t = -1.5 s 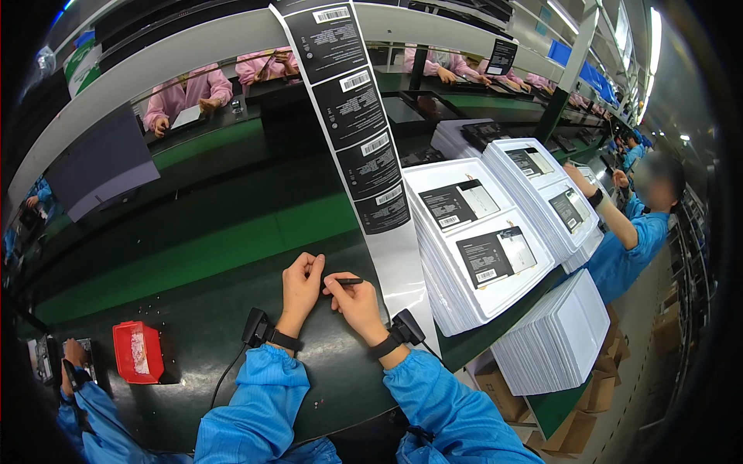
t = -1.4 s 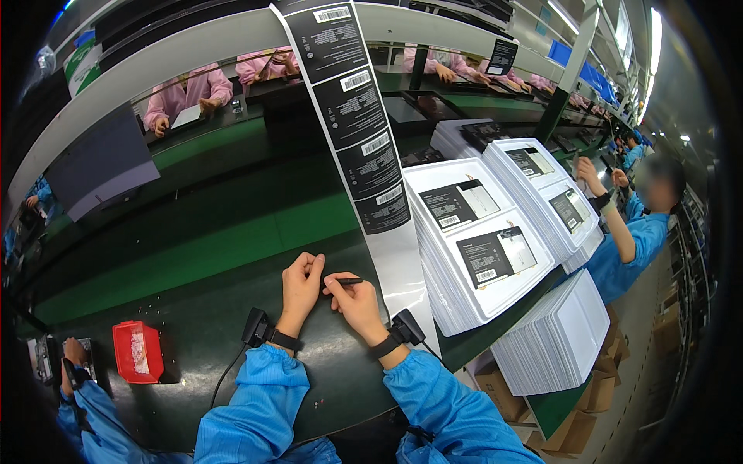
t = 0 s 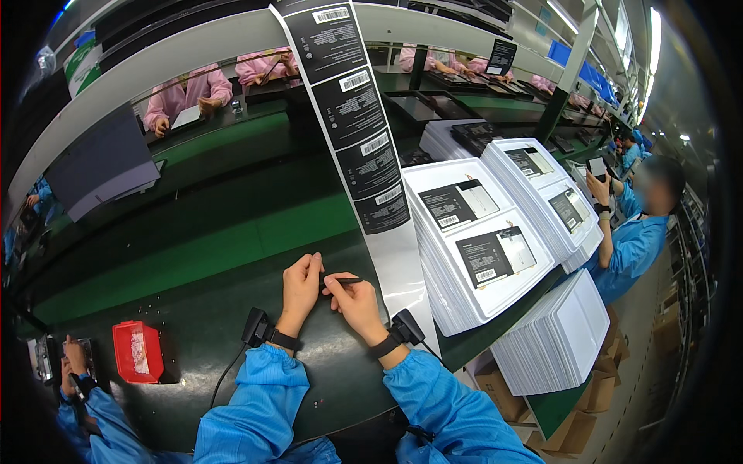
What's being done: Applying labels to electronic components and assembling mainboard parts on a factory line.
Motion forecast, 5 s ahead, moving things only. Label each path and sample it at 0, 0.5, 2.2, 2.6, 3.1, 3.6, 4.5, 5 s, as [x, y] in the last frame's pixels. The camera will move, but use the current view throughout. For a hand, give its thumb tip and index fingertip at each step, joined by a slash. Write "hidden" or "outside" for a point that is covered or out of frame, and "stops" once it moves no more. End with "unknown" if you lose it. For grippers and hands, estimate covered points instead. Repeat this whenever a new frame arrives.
black tweezers: hidden hidden [378, 302] [373, 308] [365, 299] [405, 361] [403, 382] [380, 386]
open tablet chassis with battery and mainboard: [412, 158] [412, 158] [412, 158] [326, 174] [255, 180] [326, 383] [351, 405] [348, 407]
left hand: [318, 255]/[318, 272] [318, 254]/[318, 272] [352, 178]/[331, 172] [363, 168]/[350, 165] [323, 163]/[318, 170] [275, 373]/[279, 366] [338, 382]/[338, 373] [337, 388]/[337, 376]

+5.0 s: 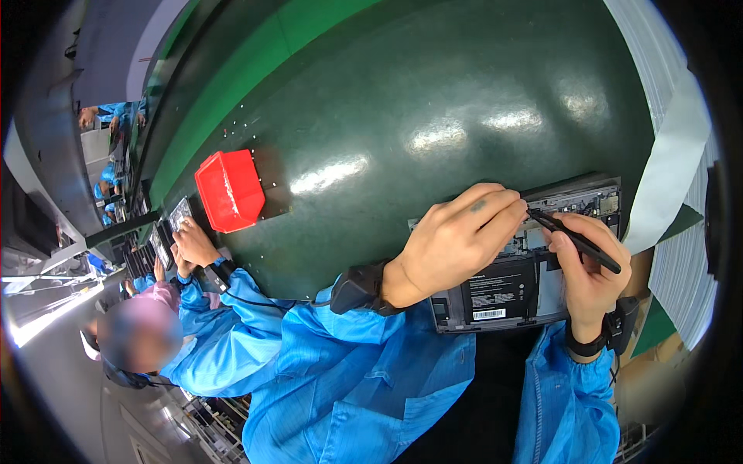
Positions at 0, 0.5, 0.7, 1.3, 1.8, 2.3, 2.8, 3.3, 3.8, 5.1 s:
black tweezers: [574, 239] [571, 237] [569, 238] [573, 239] [573, 242] [588, 249] [588, 235] [591, 233] [587, 229] [579, 237]
left hand: [513, 222]/[520, 205] [510, 222]/[518, 204] [509, 221]/[518, 204] [512, 222]/[519, 205] [514, 222]/[517, 205] [497, 226]/[507, 211] [432, 202]/[418, 173] [521, 223]/[523, 208] [524, 218]/[519, 207] [497, 247]/[516, 217]
right hand: [555, 237]/[564, 220] [554, 234]/[562, 219] [548, 239]/[557, 221] [553, 236]/[563, 219] [554, 236]/[563, 223] [572, 250]/[580, 233] [578, 236]/[584, 219] [576, 233]/[582, 216] [571, 227]/[577, 211] [557, 235]/[563, 221]

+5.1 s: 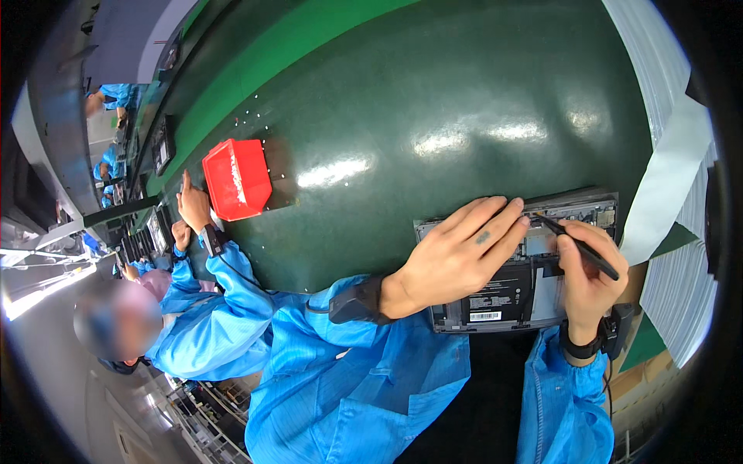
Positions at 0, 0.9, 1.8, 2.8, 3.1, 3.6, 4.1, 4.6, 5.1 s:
black tweezers: [577, 245] [651, 205] [641, 116] [604, 248] [598, 251] [575, 219] stops
open tablet chassis with battery and mainboard: [518, 264] [440, 58] outside stops
left hand: [498, 250]/[518, 222] [344, 81]/[339, 58] unknown
right hand: [556, 241]/[563, 228] [640, 195]/[644, 182] [641, 102]/[624, 99] [576, 248]/[588, 233] [571, 243]/[582, 221] [551, 214]/[559, 196] [548, 214]/[556, 196] [543, 217]/[549, 200] [548, 214]/[555, 197]

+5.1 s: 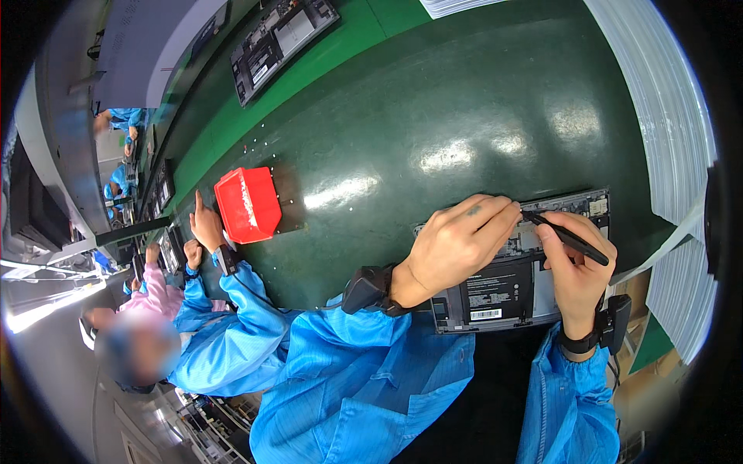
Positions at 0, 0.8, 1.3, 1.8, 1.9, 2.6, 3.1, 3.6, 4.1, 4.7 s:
black tweezers: [565, 235] [562, 236] [579, 233] [581, 239] [577, 242] [576, 229] [579, 230] [582, 225] [584, 219] [577, 222]
left hand: [507, 226]/[513, 212] [506, 225]/[510, 210] [513, 218]/[518, 206] [433, 177]/[428, 173] [385, 165]/[380, 164] [509, 220]/[511, 205] [509, 218]/[510, 204] [510, 218]/[509, 205] [511, 220]/[511, 206] [510, 214]/[503, 204]
right hand: [542, 231]/[549, 214] [539, 231]/[544, 213] [554, 232]/[558, 211] [557, 236]/[559, 220] [553, 238]/[558, 226] [557, 228]/[562, 208] [557, 224]/[560, 207] [562, 218]/[562, 205] [563, 213]/[563, 198] [555, 217]/[556, 203]

